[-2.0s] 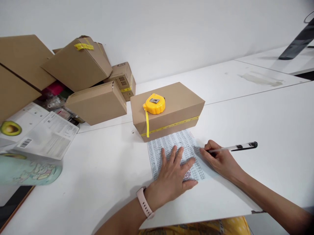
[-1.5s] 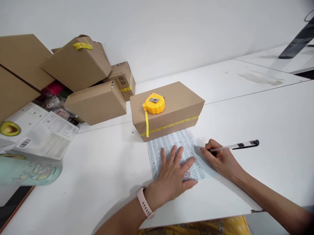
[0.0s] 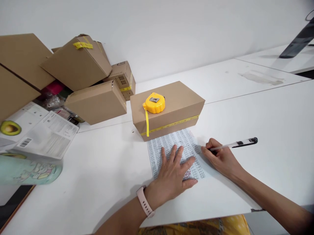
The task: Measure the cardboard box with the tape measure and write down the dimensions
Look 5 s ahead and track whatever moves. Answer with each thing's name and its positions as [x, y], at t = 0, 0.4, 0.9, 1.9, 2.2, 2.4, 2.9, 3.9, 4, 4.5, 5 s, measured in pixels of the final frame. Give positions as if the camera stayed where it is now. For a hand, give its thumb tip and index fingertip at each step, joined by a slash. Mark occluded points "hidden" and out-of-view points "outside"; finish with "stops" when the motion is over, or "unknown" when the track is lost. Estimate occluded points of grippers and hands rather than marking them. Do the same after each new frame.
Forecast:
black and white pen: [232, 145] [232, 145] [232, 144] [216, 158] [213, 156] stops
yellow tape measure: [155, 102] [155, 102] [155, 102] [155, 102] [155, 102] [159, 116] [172, 116] [99, 123] [107, 122] [115, 120] [119, 170]
right hand: [200, 148]/[209, 154] [200, 147]/[209, 154] [201, 147]/[210, 153] [214, 143]/[205, 139] [220, 139]/[213, 132] [225, 139]/[219, 131] [213, 93]/[189, 116] [191, 95]/[195, 102] stops

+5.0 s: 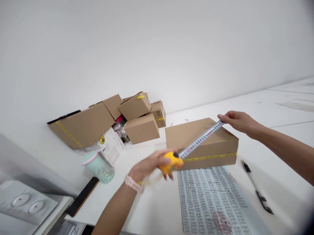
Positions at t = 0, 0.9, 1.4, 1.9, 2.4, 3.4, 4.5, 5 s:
yellow tape measure: [171, 162] [220, 169] [217, 173] [170, 162] [162, 134] [196, 174] [194, 182] [215, 201]
cardboard box with yellow tape stripe: [202, 144] [202, 144] [202, 144] [200, 140] [189, 128] [186, 129] [185, 139] [186, 136]
left hand: [175, 161]/[180, 153] [211, 152]/[224, 160] [216, 164]/[214, 161] [172, 156]/[170, 151] [167, 128]/[164, 129] [202, 170]/[197, 165] [194, 186]/[196, 167] [225, 223]/[219, 187]

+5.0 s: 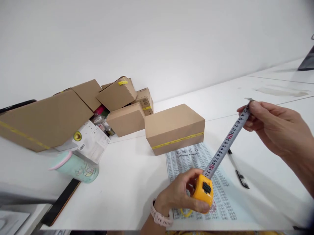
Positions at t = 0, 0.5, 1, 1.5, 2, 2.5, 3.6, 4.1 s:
black and white pen: [236, 169] [236, 169] [252, 163] [280, 172] [261, 173] [259, 165] stops
yellow tape measure: [204, 191] [188, 167] [182, 163] [180, 155] stops
left hand: [213, 212]/[207, 174] [199, 179]/[180, 150] [191, 175]/[186, 154] [237, 226]/[221, 175] [239, 228]/[227, 178] [241, 224]/[225, 177] [238, 217]/[224, 177] [238, 217]/[224, 177]
right hand: [249, 102]/[240, 110] [219, 152]/[229, 163] [248, 155]/[239, 152] [269, 154]/[247, 153] [222, 161]/[224, 163] [222, 163]/[231, 173] stops

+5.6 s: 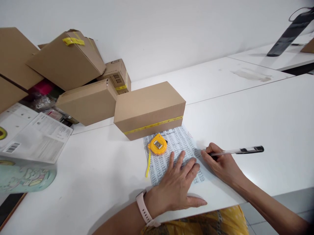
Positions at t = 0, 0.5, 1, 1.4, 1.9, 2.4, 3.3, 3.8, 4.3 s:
black and white pen: [234, 151] [235, 151] [235, 151] [234, 151] [249, 154] [202, 159] stops
yellow tape measure: [158, 145] [158, 145] [158, 145] [158, 145] [158, 145] [159, 145] [101, 143] [109, 175] [129, 234]
cardboard box with yellow tape stripe: [150, 110] [150, 110] [150, 110] [150, 110] [150, 110] [150, 110] [158, 115] [166, 132] [164, 131]
right hand: [201, 151]/[209, 159] [201, 151]/[210, 159] [202, 151]/[210, 159] [202, 150]/[211, 158] [207, 146]/[212, 151] [215, 147]/[204, 138] [201, 107]/[185, 101] [221, 133]/[202, 119] [276, 145]/[247, 133]

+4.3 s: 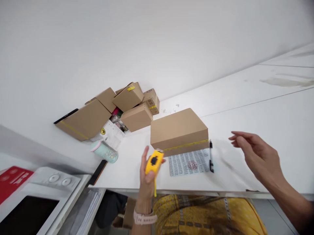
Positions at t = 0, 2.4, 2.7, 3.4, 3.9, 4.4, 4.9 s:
yellow tape measure: [154, 163] [141, 132] [147, 138] [171, 164] [184, 158] [183, 157] [141, 157]
left hand: [153, 169]/[147, 147] [140, 127]/[144, 127] unknown

